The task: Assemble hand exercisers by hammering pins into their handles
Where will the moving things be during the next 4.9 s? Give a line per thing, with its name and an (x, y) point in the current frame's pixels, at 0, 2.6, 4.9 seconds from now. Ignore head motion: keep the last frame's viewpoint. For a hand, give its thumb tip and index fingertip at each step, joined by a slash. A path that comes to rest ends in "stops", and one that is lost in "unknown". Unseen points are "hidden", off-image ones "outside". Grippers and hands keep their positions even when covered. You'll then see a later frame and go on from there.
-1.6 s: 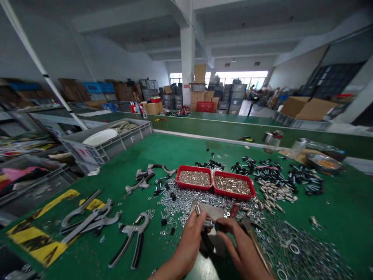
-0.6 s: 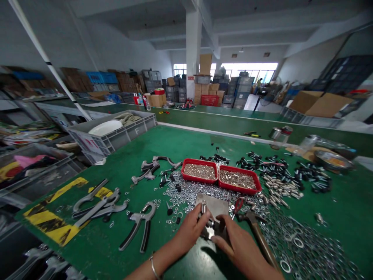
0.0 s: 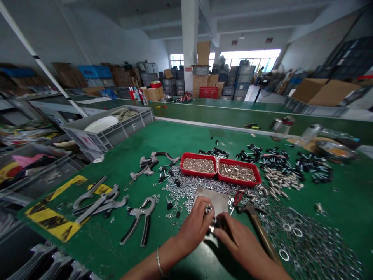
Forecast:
wooden-handled claw hammer: (261, 232) (262, 220) (244, 217)
gray and black exerciser handle with spring: (210, 221) (210, 203) hidden
left hand: (213, 212)/(215, 213) (211, 192)/(210, 193) (169, 160)/(175, 160)
right hand: (217, 224)/(216, 235) (268, 232)/(265, 225) unknown

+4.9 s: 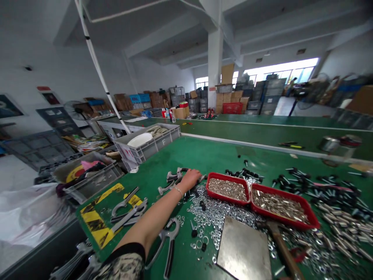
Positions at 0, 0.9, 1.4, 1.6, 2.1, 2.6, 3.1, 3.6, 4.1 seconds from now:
gray and black exerciser handle with spring: hidden hidden hidden outside outside outside (238, 248) stops
curved gray and black exerciser handle: (128, 216) (133, 212) (194, 241) (231, 279) outside outside (236, 266) (234, 261) (234, 261)
left hand: (195, 178)/(201, 179) (133, 211)/(134, 208) (196, 224)/(200, 221) (248, 267)/(243, 266) (261, 272)/outside outside/(259, 270) (253, 238)/(243, 228) (265, 202)/(263, 204) (256, 201)/(256, 200)

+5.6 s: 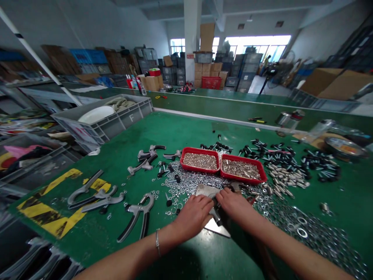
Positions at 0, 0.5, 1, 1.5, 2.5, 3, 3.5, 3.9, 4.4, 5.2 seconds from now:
wooden-handled claw hammer: (256, 241) (243, 208) (242, 216) (260, 242) stops
gray and black exerciser handle with spring: (213, 212) (215, 213) (213, 213) (216, 207) (202, 211) (203, 209) (203, 210) (203, 208) (205, 210) (203, 212)
curved gray and black exerciser handle: (213, 197) (216, 200) (210, 200) (213, 195) (216, 216) (216, 218) (216, 216) (217, 221) (218, 216) (217, 217)
small red-handled pliers: (250, 202) (250, 202) (250, 202) (250, 202) (224, 189) (215, 183) (226, 190) (214, 186) (246, 186) hidden
left hand: (214, 217)/(216, 205) (213, 217)/(217, 206) (211, 216)/(215, 199) (212, 211)/(212, 190) (206, 214)/(203, 201) (206, 213)/(203, 201) (206, 213)/(203, 201) (206, 212)/(203, 200) (208, 218)/(206, 201) (193, 157)/(193, 158)
right hand: (224, 200)/(220, 202) (243, 206)/(248, 207) (241, 219)/(238, 223) (264, 237)/(259, 255) (220, 186)/(222, 190) (209, 186)/(212, 190) (222, 189)/(223, 192) (210, 191)/(211, 191) (245, 189)/(243, 192) (209, 164)/(211, 163)

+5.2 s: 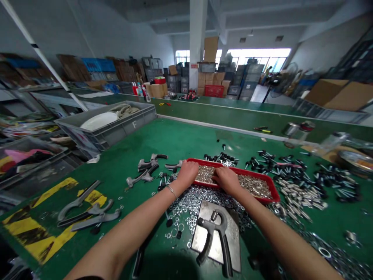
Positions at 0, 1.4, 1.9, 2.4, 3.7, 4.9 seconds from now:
wooden-handled claw hammer: (265, 269) (265, 269) (265, 269) (265, 269) (275, 271) (260, 254)
left hand: (196, 169)/(196, 170) (217, 228)/(216, 227) (209, 220)/(215, 216) (198, 172)/(197, 172) (190, 209)/(192, 210) (215, 207)/(214, 211)
right hand: (214, 177)/(216, 177) (248, 250)/(244, 249) (246, 252)/(243, 253) (223, 230)/(221, 234) (268, 278)/(261, 269) (255, 255)/(251, 267)

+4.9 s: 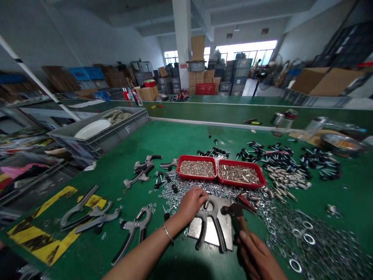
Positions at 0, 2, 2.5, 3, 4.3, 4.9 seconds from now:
wooden-handled claw hammer: (243, 229) (252, 251) (251, 230) stops
gray and black exerciser handle: (138, 177) (137, 178) (156, 188) (181, 202) (199, 239) (207, 220)
metal coil spring: (332, 210) (332, 210) (333, 213) (292, 211) (213, 243) (220, 225)
left hand: (207, 196)/(207, 200) (128, 188)/(133, 187) unknown
right hand: (241, 232)/(240, 243) (251, 253)/(254, 268) (331, 202)/(338, 216) (298, 205)/(293, 200) (219, 233)/(219, 234) (221, 224)/(224, 219)

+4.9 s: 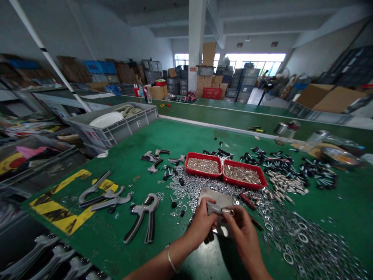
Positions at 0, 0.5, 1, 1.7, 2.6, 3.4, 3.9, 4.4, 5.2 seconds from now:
gray and black exerciser handle: (212, 210) (177, 194) (177, 185) (209, 205) (187, 190) (208, 206) (205, 211) (205, 214) (207, 216)
metal coil spring: (227, 212) (174, 179) (170, 175) (208, 193) (181, 178) (208, 197) (204, 197) (203, 200) (203, 204)
black-knobbed adjustment screw: hidden hidden (196, 192) (222, 212) (207, 192) (216, 212) (213, 216) (214, 219) (217, 221)
left hand: (219, 219)/(216, 206) (182, 182)/(183, 184) (183, 177)/(185, 181) (212, 198)/(213, 196) (189, 181)/(193, 183) (210, 201)/(210, 201) (210, 202)/(210, 202) (210, 205)/(213, 207) (209, 209)/(208, 210)
right hand: (227, 212)/(228, 210) (198, 201)/(198, 204) (194, 191)/(192, 192) (218, 215)/(214, 206) (211, 195)/(211, 190) (218, 210)/(217, 221) (211, 220)/(212, 223) (212, 225)/(215, 224) (214, 224)/(214, 230)

